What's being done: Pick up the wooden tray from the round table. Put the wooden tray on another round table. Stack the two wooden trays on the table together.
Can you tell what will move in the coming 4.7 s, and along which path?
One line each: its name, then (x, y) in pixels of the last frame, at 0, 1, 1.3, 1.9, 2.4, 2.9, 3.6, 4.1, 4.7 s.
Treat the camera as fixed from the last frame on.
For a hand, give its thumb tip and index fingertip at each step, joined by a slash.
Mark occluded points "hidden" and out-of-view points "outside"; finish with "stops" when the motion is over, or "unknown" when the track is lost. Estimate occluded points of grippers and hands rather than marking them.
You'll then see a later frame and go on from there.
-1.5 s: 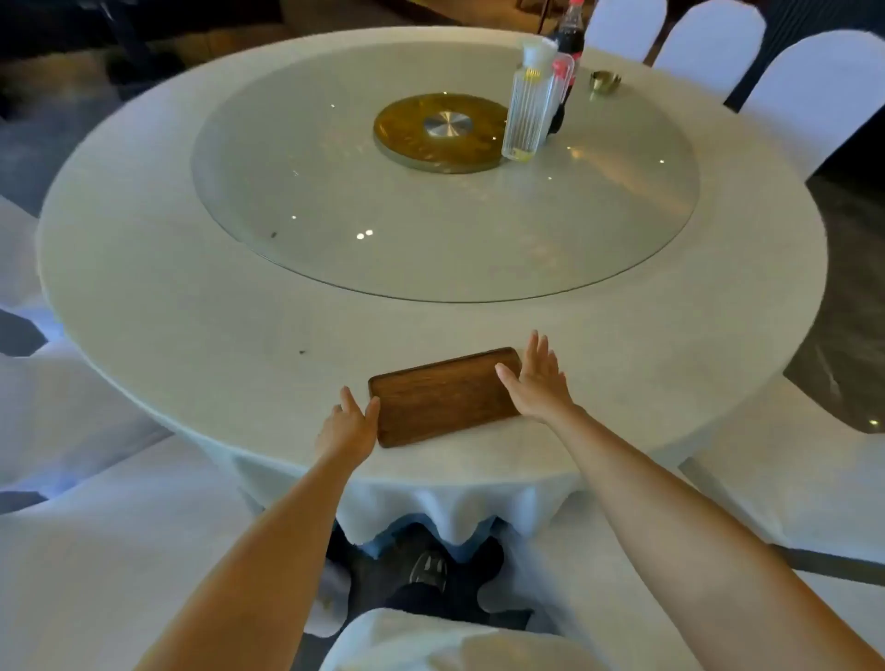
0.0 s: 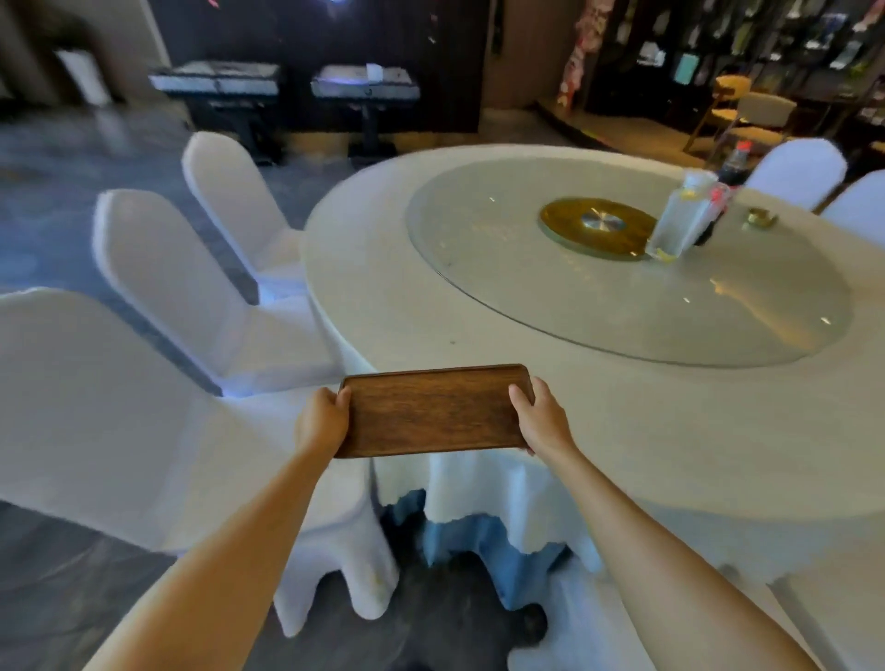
dark brown wooden tray: (434, 411) outside outside outside outside outside outside outside outside
left hand: (344, 385)/(343, 414) outside outside outside outside outside outside outside outside
right hand: (513, 383)/(518, 376) outside outside outside outside outside outside outside outside

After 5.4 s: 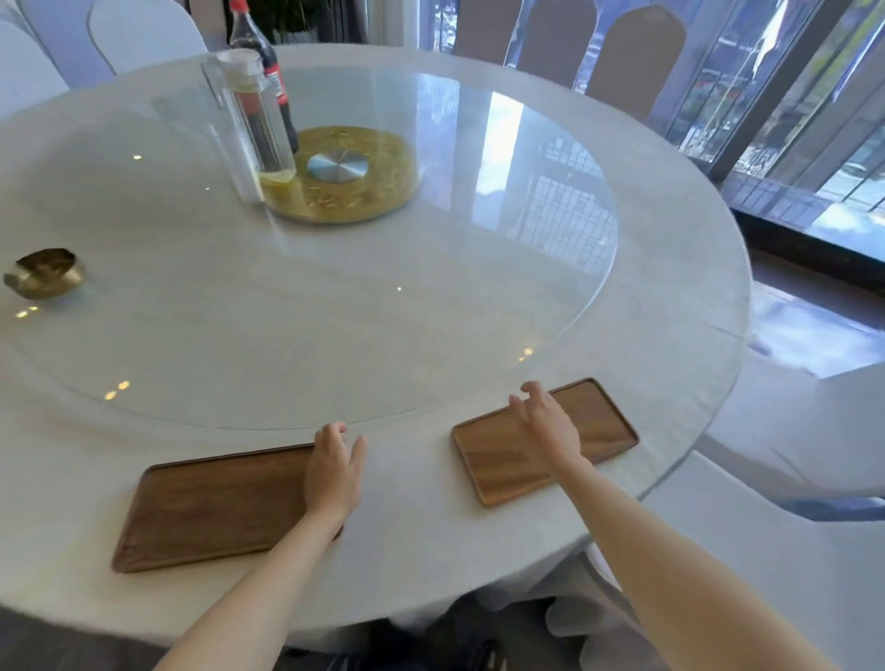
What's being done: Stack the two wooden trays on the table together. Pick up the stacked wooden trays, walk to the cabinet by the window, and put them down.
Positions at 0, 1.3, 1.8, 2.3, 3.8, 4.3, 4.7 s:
dark brown wooden tray: (228, 506) (228, 506) (228, 506) (228, 506) (240, 496) (415, 502) outside
brown wooden tray: hidden hidden hidden hidden hidden (420, 498) outside
lighter wooden tray with diagonal grain: (545, 440) (427, 417) (255, 457) (232, 499) (246, 488) (421, 490) outside
left hand: (358, 437)/(340, 433) (325, 413)/(318, 427) (138, 456)/(136, 470) (123, 487)/(123, 494) (194, 471)/(151, 501) (370, 441)/(334, 456) outside/(748, 628)
right hand: (517, 397)/(519, 392) (520, 385)/(524, 405) (362, 417)/(371, 441) (340, 459)/(347, 486) (321, 475)/(351, 491) (507, 505)/(532, 525) outside

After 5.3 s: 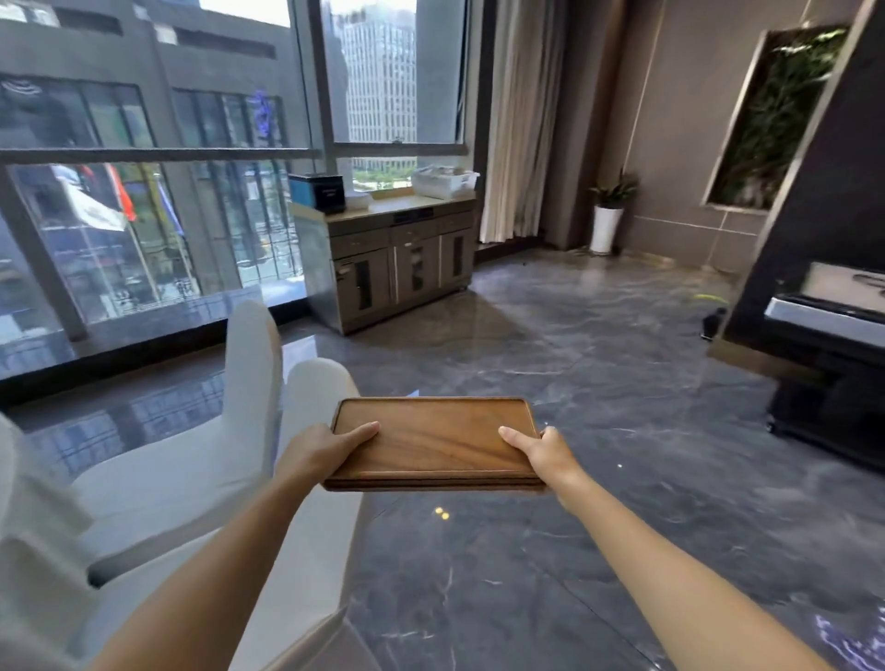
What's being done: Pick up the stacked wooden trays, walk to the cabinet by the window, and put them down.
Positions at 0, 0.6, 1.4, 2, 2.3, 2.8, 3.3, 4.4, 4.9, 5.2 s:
dark brown wooden tray: (434, 448) (475, 300) (484, 235) (455, 208) (450, 204) (433, 194) (415, 193) (388, 194) (382, 197) (382, 199)
brown wooden tray: (434, 454) (474, 304) (483, 238) (455, 210) (450, 206) (432, 197) (414, 196) hidden hidden hidden
lighter wooden tray with diagonal grain: (434, 440) (475, 297) (483, 235) (455, 208) (450, 204) (431, 195) (413, 194) (386, 197) stops
left hand: (378, 422)/(350, 451) (443, 283)/(424, 307) (465, 227)/(453, 243) (441, 202)/(431, 213) (437, 199)/(428, 209) (422, 190)/(414, 200) (405, 191)/(399, 200) (374, 194)/(373, 202) (368, 197)/(366, 204) (369, 199)/(367, 206)
right hand: (499, 424)/(522, 439) (511, 288)/(525, 300) (505, 227)/(512, 236) (471, 202)/(476, 208) (463, 197)/(468, 203) (443, 190)/(446, 195) (422, 189)/(426, 194) (394, 192)/(396, 196) stops

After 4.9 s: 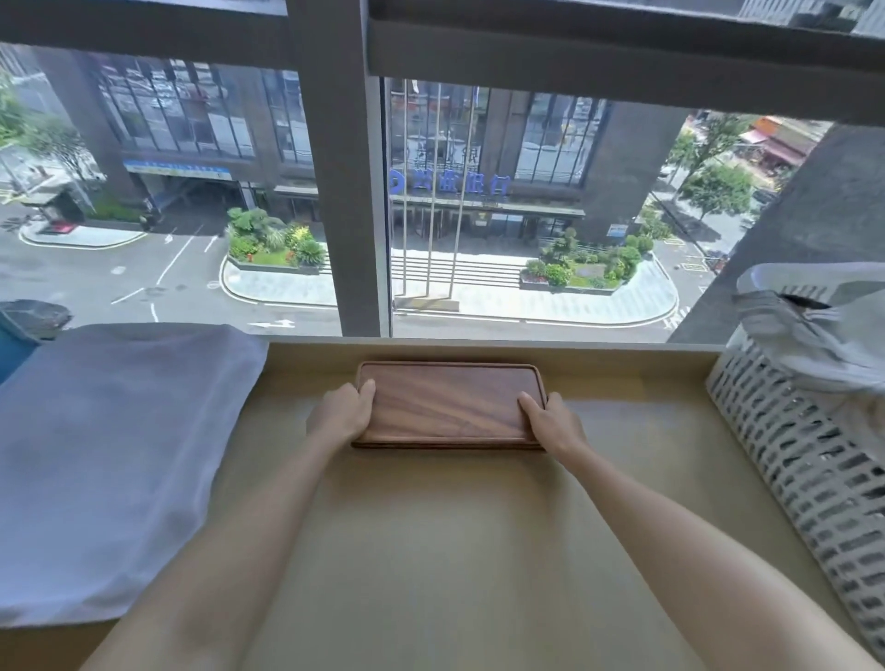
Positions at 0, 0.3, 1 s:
left hand: (367, 379)/(352, 402) (378, 378)/(362, 398) (383, 371)/(357, 371)
right hand: (523, 391)/(536, 409) (527, 388)/(543, 403) (529, 386)/(549, 395)

